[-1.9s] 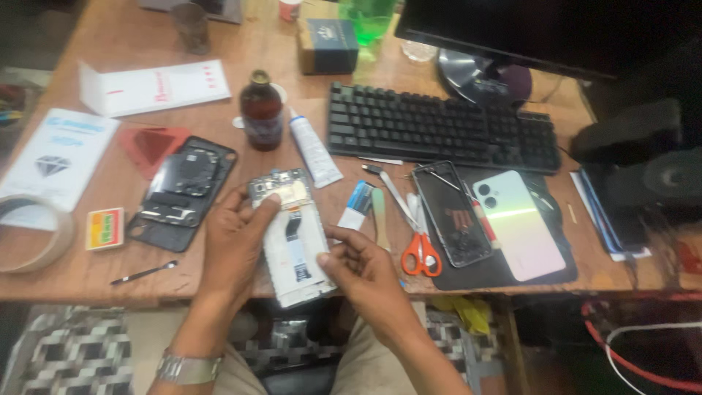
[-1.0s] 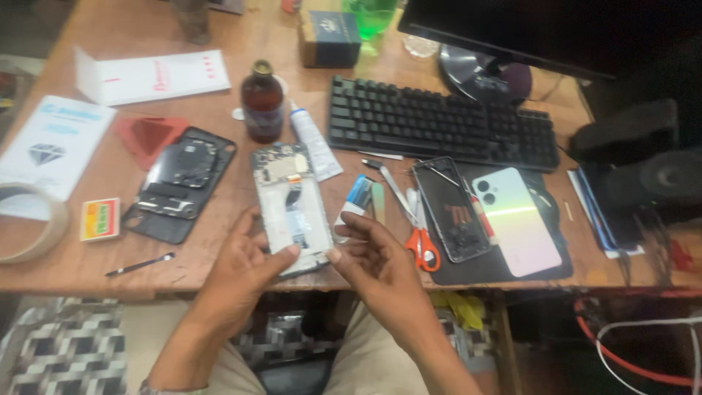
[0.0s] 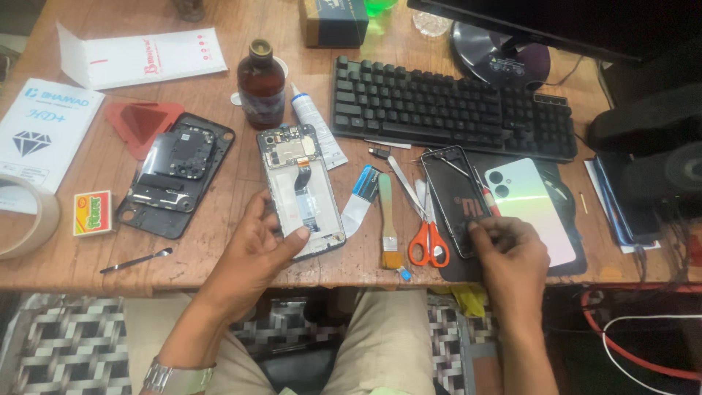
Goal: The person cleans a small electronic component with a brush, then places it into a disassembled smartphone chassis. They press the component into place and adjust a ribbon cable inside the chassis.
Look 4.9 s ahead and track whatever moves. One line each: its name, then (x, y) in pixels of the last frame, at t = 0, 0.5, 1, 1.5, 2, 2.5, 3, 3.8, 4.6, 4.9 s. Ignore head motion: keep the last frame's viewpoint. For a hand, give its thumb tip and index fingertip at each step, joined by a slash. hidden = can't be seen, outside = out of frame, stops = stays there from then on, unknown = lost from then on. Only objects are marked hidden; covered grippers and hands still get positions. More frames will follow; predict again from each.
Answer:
small dark electronic component: hidden (378, 237) (327, 243) (324, 240) (328, 240) (321, 244) (318, 242) (318, 245) (309, 256) (309, 257)
left hand: (304, 233)/(293, 193) (300, 227)/(287, 190) (294, 230)/(282, 185) (296, 231)/(282, 187) (298, 234)/(284, 188) (305, 246)/(283, 184) (303, 244)/(284, 185) (304, 254)/(285, 188) (300, 266)/(292, 189) (301, 265)/(290, 188)
right hand: (475, 227)/(483, 227) (374, 255)/(378, 228) (333, 251)/(338, 237) (331, 248)/(336, 237) (328, 247)/(339, 236) (333, 251)/(335, 239) (333, 254)/(329, 236) (332, 257)/(329, 239) (323, 260)/(322, 247) (321, 260)/(325, 246)

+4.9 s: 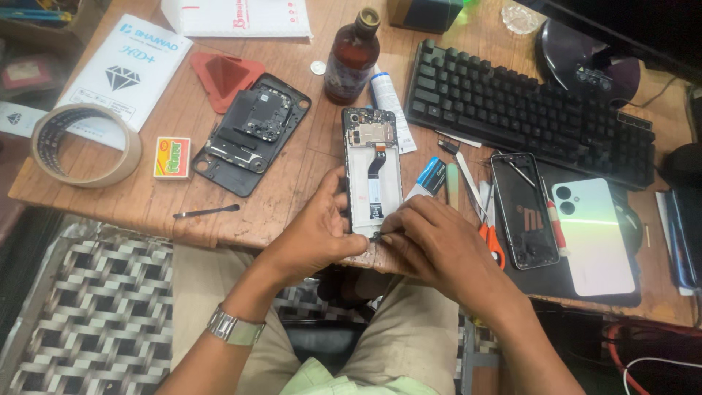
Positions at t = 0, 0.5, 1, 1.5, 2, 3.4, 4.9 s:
small dark electronic component: (376, 236) (376, 237) (375, 235) (375, 236) (375, 235) (388, 225) (384, 229)
left hand: (364, 243)/(358, 165) (365, 241)/(360, 166) (364, 241)/(360, 165) (365, 243)/(361, 166) (364, 237)/(359, 169) (374, 230)/(356, 163) (374, 229)/(352, 168)
right hand: (388, 242)/(394, 228) (384, 246)/(393, 230) (387, 240)/(394, 226) (389, 244)/(391, 227) (387, 260)/(385, 237) (396, 243)/(405, 246) (394, 241)/(390, 224)

